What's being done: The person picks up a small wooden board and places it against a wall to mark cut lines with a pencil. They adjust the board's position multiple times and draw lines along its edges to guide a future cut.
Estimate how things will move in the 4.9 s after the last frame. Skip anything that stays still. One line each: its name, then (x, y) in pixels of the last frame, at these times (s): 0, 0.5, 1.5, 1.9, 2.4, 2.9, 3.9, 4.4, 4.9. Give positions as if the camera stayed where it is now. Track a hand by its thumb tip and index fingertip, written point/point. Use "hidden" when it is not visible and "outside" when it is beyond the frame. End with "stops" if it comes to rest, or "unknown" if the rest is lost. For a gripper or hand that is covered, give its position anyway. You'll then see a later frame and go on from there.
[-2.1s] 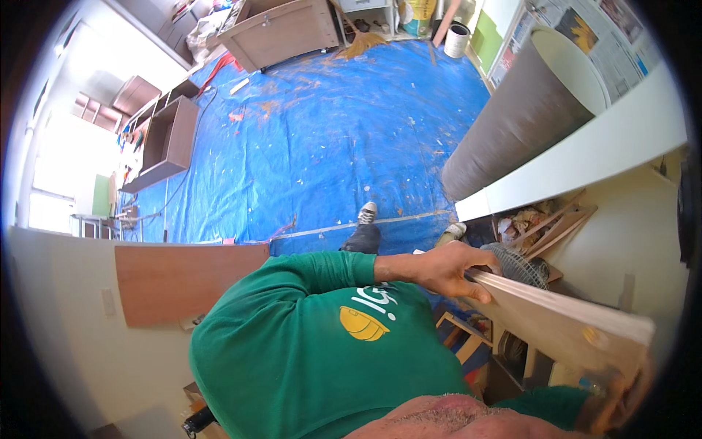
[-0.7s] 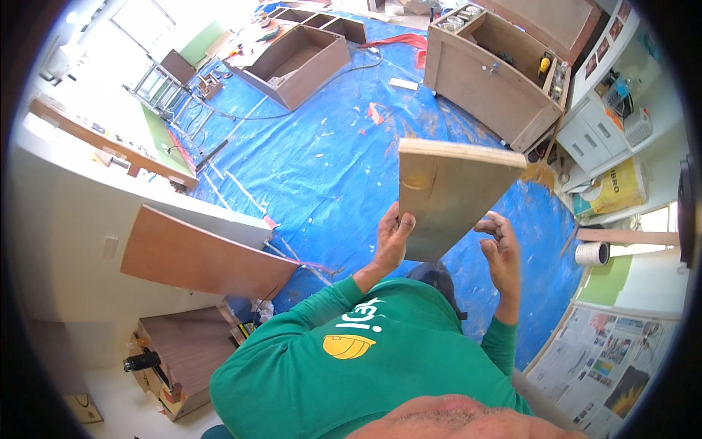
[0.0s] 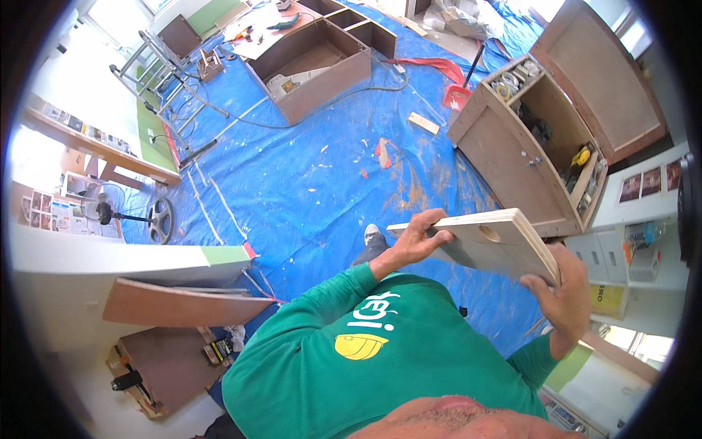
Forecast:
thick plywood panel with round hinge holes: (488, 244) (461, 139) (462, 8) outside (421, 5) (399, 23) (378, 11) stops
left hand: (453, 237)/(446, 230) (471, 100)/(455, 87) (347, 74)/(348, 83) (346, 40)/(346, 45) (374, 22)/(374, 28) (359, 6)/(356, 12) outside/(313, 6) (323, 3)/(315, 6) (323, 3)/(316, 5)
right hand: (521, 283)/(539, 253) (517, 88)/(521, 93) outside outside outside (417, 7)/(416, 11) outside (349, 11)/(359, 7) (348, 4)/(358, 8)

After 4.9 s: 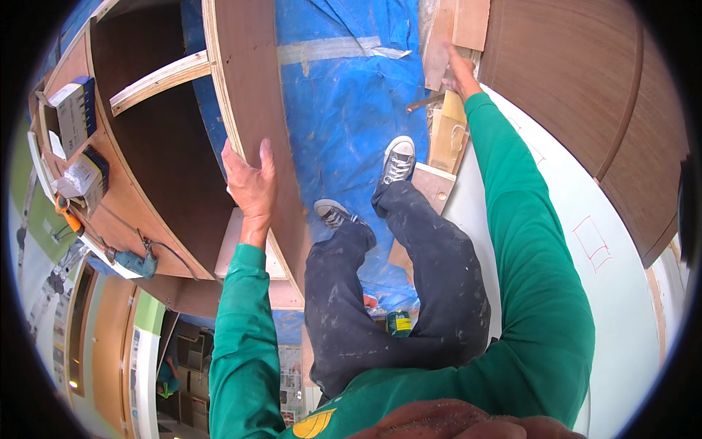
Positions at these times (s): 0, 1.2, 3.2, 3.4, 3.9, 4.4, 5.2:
long narrow plywood board with a white spot: (471, 23) (524, 34) (360, 404) (356, 413) (327, 417) (261, 407) (200, 394)
left hand: (266, 143)/(230, 136) (265, 135)/(234, 124) (369, 407)/(367, 398) (366, 415)/(363, 405) (337, 418)/(338, 413) (270, 415)/(267, 405) (205, 402)/(200, 394)
right hand: (443, 39)/(454, 59) (523, 100)/(524, 103) (291, 343)/(292, 331) (294, 384)/(292, 376) outside (257, 414)/(252, 410) unknown

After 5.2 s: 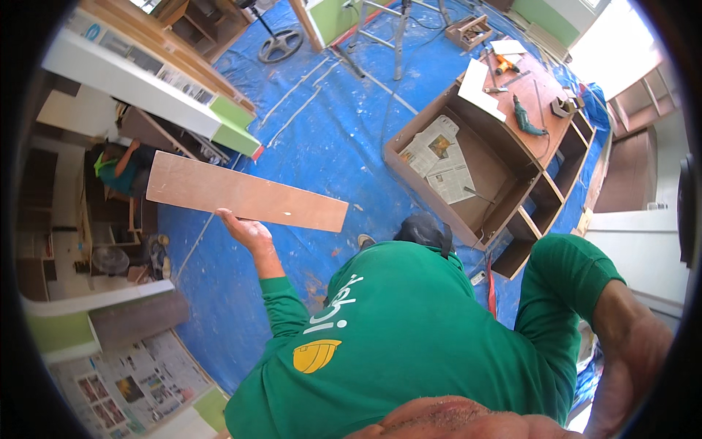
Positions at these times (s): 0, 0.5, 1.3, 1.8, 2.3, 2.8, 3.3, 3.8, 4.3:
long narrow plywood board with a white spot: (246, 193) (251, 108) outside outside outside outside outside outside outside
yellow pencil: hidden hidden hidden hidden (474, 33) (474, 33) (473, 48) outside outside
left hand: (220, 209)/(223, 196) (230, 116)/(236, 113) outside outside outside outside outside outside outside

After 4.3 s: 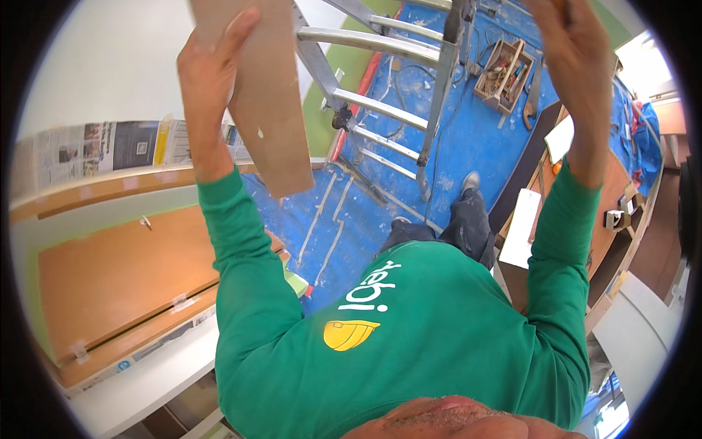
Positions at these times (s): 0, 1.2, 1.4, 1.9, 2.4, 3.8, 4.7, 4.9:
long narrow plywood board with a white spot: (263, 82) (125, 92) (220, 17) outside outside hidden hidden hidden
yellow pencil: (566, 11) outside outside outside outside hidden hidden hidden
left hand: (254, 14)/(241, 17) (145, 90)/(129, 101) outside/(197, 2) outside outside unknown

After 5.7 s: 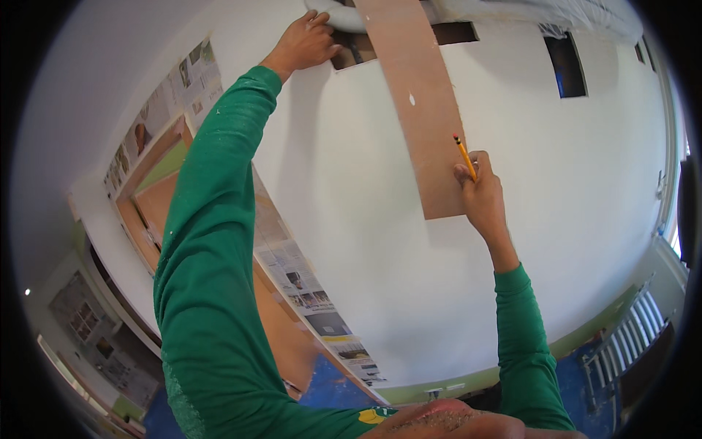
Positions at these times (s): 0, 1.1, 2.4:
long narrow plywood board with a white spot: (424, 99) (346, 74) (351, 64)
yellow pencil: (466, 159) (383, 98) (406, 77)
left hand: (339, 47)/(320, 45) (332, 63)/(304, 49) (378, 87)/(324, 69)
right hand: (460, 163)/(469, 165) (380, 115)/(392, 115) (382, 106)/(405, 107)

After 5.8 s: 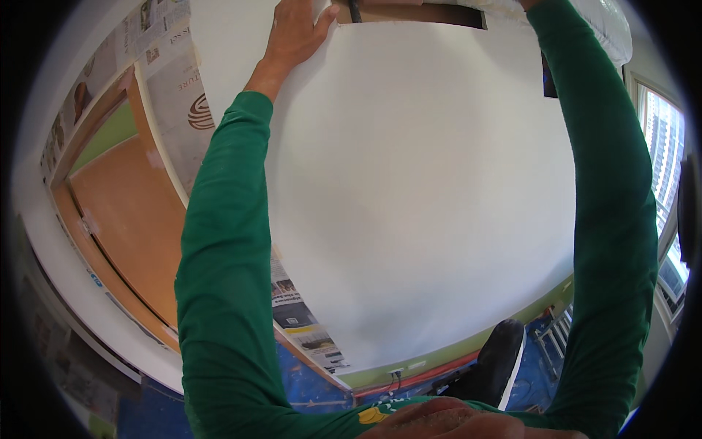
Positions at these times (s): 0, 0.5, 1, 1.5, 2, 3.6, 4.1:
long narrow plywood board with a white spot: (378, 4) outside outside outside outside outside (416, 2)
left hand: (334, 8)/outside outside outside outside outside outside outside

